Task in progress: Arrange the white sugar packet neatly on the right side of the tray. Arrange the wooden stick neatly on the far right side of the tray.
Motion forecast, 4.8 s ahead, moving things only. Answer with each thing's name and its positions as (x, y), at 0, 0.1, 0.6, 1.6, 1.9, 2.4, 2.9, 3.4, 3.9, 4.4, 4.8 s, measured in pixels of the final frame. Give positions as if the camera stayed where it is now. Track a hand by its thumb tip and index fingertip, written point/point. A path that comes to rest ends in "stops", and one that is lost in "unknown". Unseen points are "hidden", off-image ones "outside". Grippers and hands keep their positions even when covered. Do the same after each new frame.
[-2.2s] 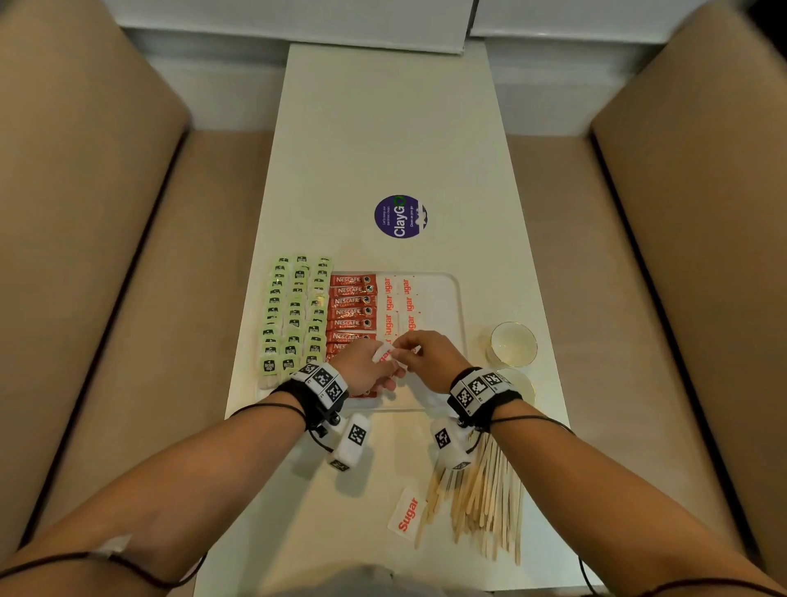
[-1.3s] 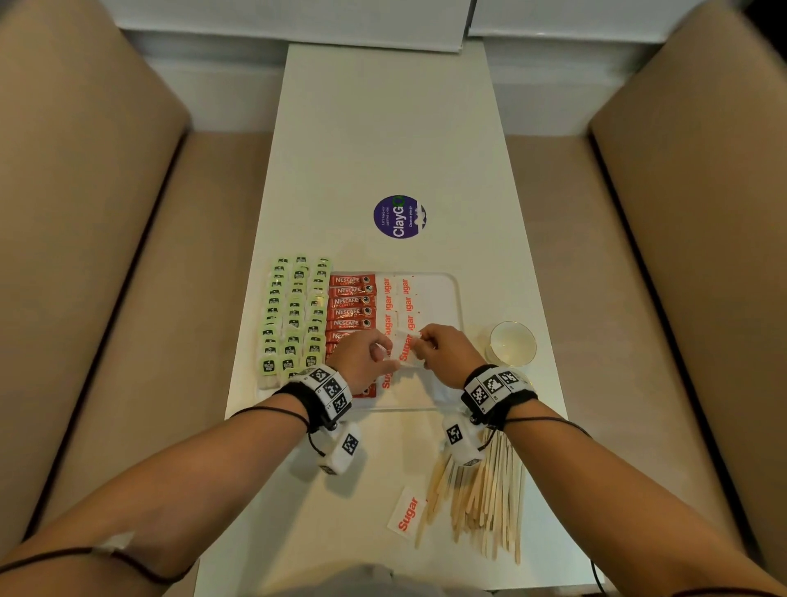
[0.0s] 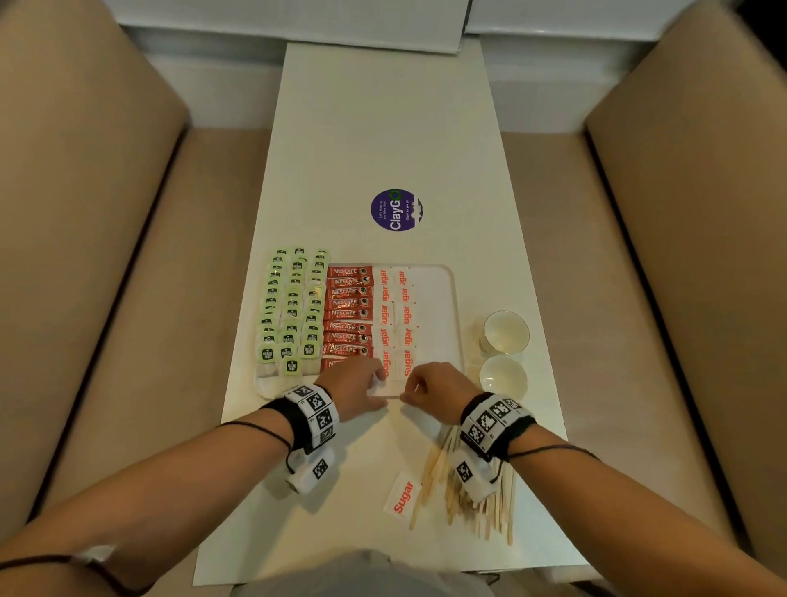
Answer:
white sugar packet: (402, 497) (402, 497) (401, 497) (404, 401) (403, 368) (398, 375) stops
pile of wooden sticks: (473, 490) (473, 490) (473, 490) (473, 490) (473, 490) (473, 490) (473, 490) (473, 490) (473, 490) (473, 490) (458, 474)
left hand: (389, 401)/(383, 378) (389, 427)/(386, 404) (386, 494)/(387, 479) (394, 400)/(389, 405) (383, 376)/(382, 377) (384, 391)/(381, 382) (381, 389)/(382, 387) (381, 389)/(380, 381) (395, 412)/(390, 412) (441, 457)/(434, 439) (439, 476)/(423, 455)
right hand: (401, 394)/(411, 395) (401, 432)/(408, 426) (404, 506)/(406, 467) (407, 408)/(419, 420) (408, 370)/(410, 384) (405, 376)/(412, 383) (410, 362)/(423, 362) (409, 351)/(416, 337) (420, 392)/(433, 398) (528, 462)/(524, 472) (472, 467)/(471, 472)

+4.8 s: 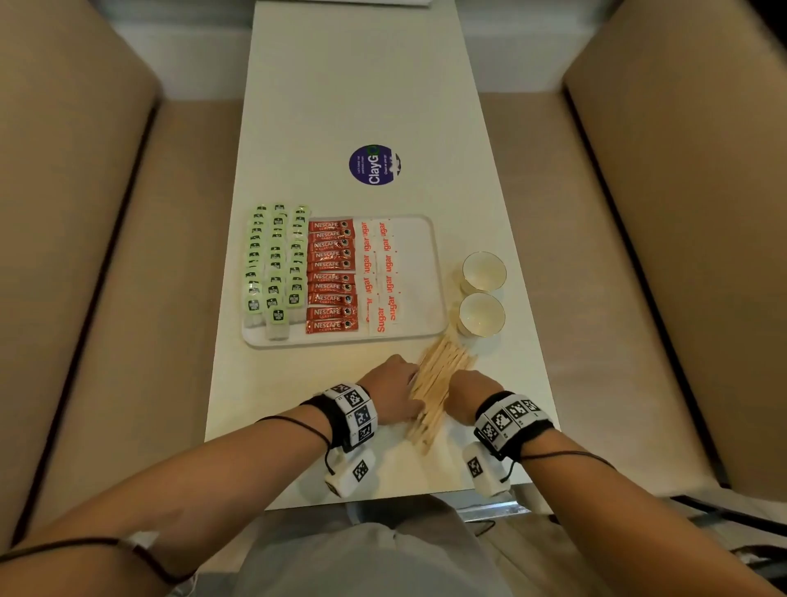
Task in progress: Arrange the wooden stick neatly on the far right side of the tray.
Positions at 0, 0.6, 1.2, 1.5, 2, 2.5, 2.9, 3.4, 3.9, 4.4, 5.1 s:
pile of wooden sticks: (437, 388) (363, 384) (344, 382) (345, 388) (347, 390) stops
bundle of wooden sticks: hidden hidden hidden hidden hidden hidden (355, 379) (357, 369) (354, 369) (357, 373) (360, 341)
left hand: (424, 406)/(409, 390) (369, 415)/(364, 373) (346, 418)/(347, 370) (343, 416)/(345, 373) (350, 392)/(346, 377) (350, 385)/(346, 378) (351, 385)/(349, 375) (354, 378)/(348, 368) (347, 375)/(346, 370) (346, 385)/(343, 377) (360, 351)/(347, 362)
right hand: (456, 398)/(456, 403) (389, 407)/(397, 417) (363, 388)/(361, 351) (374, 410)/(359, 362) (362, 382)/(359, 369) (362, 382)/(362, 372) (360, 376)/(365, 369) (361, 363)/(367, 361) (356, 375)/(362, 361) (368, 376)/(370, 366) (353, 339)/(368, 328)

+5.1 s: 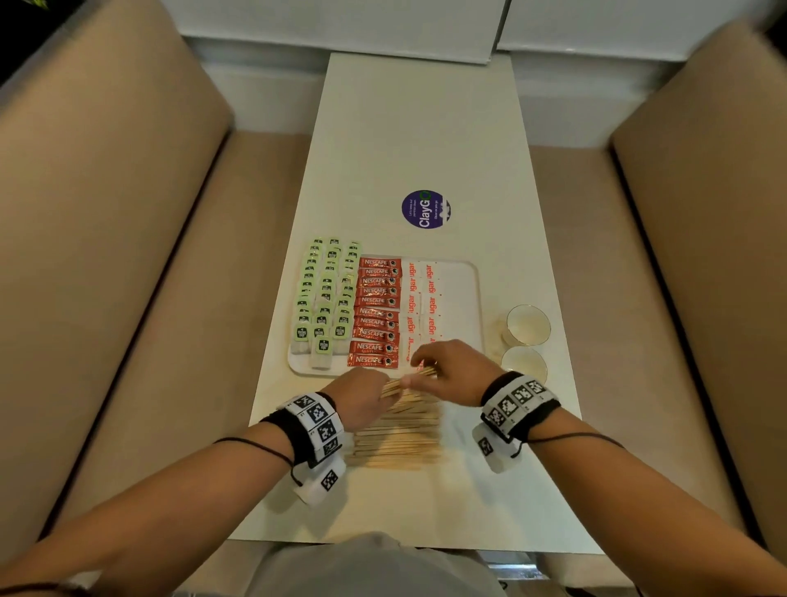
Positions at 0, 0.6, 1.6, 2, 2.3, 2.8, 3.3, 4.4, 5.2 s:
bundle of wooden sticks: (403, 383) (403, 357) (400, 343) (386, 341) (380, 346) (388, 337) (395, 331) (449, 277) (449, 284)
left hand: (402, 392)/(387, 401) (401, 374)/(386, 388) (383, 337)/(378, 343) (372, 307)/(370, 339) (369, 311)/(357, 340) (383, 293)/(371, 319) (395, 288)/(378, 312) (438, 276)/(438, 269) (441, 283)/(435, 278)
right hand: (400, 382)/(412, 371) (422, 306)/(415, 339) (423, 313)/(433, 342) (401, 311)/(411, 351) (394, 328)/(406, 364) (388, 350)/(396, 353) (387, 347)/(400, 346) (446, 292)/(454, 304) (455, 290)/(459, 294)

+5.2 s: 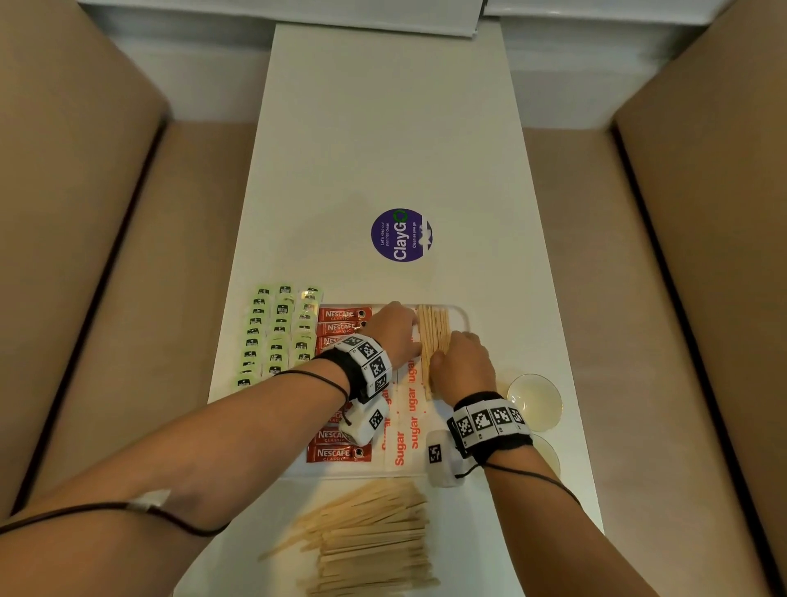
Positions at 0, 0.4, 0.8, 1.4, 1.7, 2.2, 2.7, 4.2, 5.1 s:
left hand: (422, 342)/(415, 333) (415, 340)/(416, 333) (414, 325)/(415, 320) (420, 336)/(421, 317) (422, 340)/(423, 316) (412, 389)/(405, 368) (419, 381)/(410, 365) (413, 323)/(422, 299) (389, 400)/(392, 377)
right hand: (441, 350)/(445, 353) (439, 354)/(430, 356) (447, 395)/(432, 388) (425, 416)/(415, 413) (425, 415)/(413, 404) (446, 426)/(433, 423) (439, 416)/(428, 415) (433, 376)/(438, 378) (396, 455)/(402, 414)

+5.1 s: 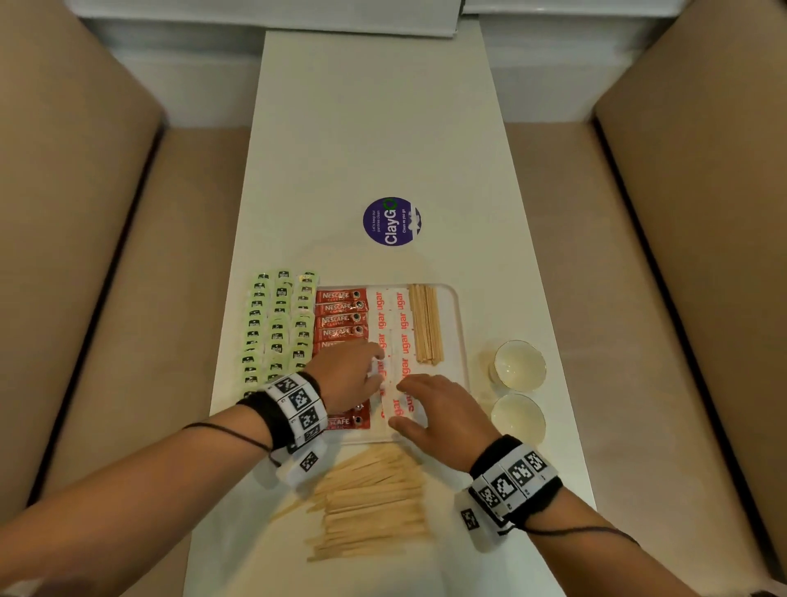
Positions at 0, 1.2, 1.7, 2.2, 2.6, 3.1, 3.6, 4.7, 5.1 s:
pile of wooden sticks: (369, 502) (362, 528) (374, 536) stops
bundle of wooden sticks: hidden hidden (360, 500) (364, 499) (368, 492) (373, 487) (382, 472) (376, 440) (373, 435)
left hand: (384, 369)/(386, 349) (349, 526)/(350, 486) (345, 507)/(345, 493) (349, 497)/(348, 491) (358, 499)/(353, 489) (368, 496)/(352, 492) (376, 482)/(361, 491) (384, 455)/(376, 429) (375, 476)/(364, 424)
right hand: (392, 416)/(396, 381) (370, 519)/(372, 479) (366, 506)/(371, 481) (379, 497)/(379, 486) (384, 494)/(381, 487) (378, 504)/(393, 484) (383, 488)/(392, 472) (383, 409)/(405, 446) (400, 399)/(416, 435)

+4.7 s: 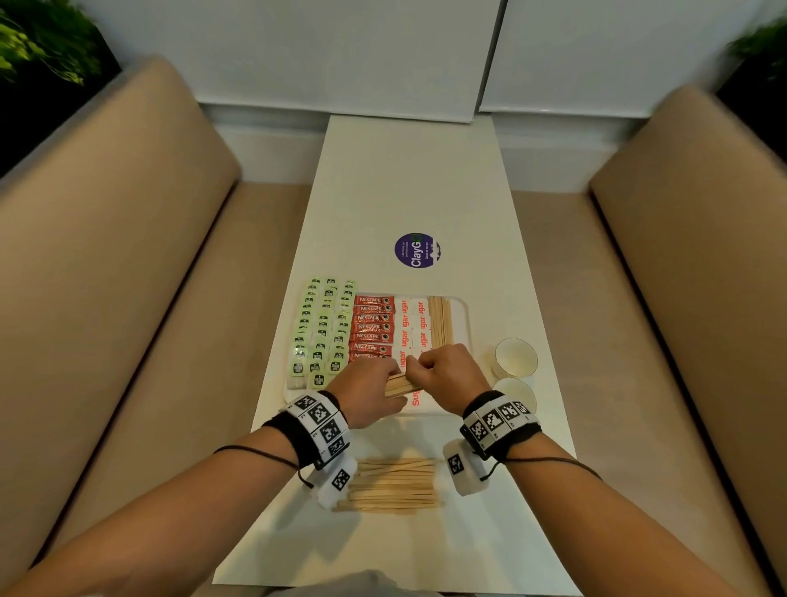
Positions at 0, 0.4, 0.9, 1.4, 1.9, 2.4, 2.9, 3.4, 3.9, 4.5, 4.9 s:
bundle of wooden sticks: (401, 384) (399, 380) (397, 394) (404, 411) (400, 393) (404, 384) (404, 367) (411, 366) (423, 342) (454, 309) (450, 312)
left hand: (407, 397)/(401, 381) (399, 409)/(392, 374) (412, 416)/(407, 326) (409, 434)/(418, 348) (404, 356)/(388, 378) (400, 349)/(383, 376) (390, 337)/(376, 362) (404, 342)/(387, 357) (433, 310)/(417, 325) (429, 301)/(425, 298) (437, 329)/(429, 313)
right hand: (408, 359)/(423, 389) (421, 352)/(432, 383) (397, 372)/(412, 397) (412, 417)/(421, 412) (407, 401)/(415, 400) (399, 389)/(412, 387) (395, 380)/(401, 364) (398, 378)/(415, 368) (417, 348)/(430, 354) (450, 316)/(457, 327) (450, 322)/(455, 331)

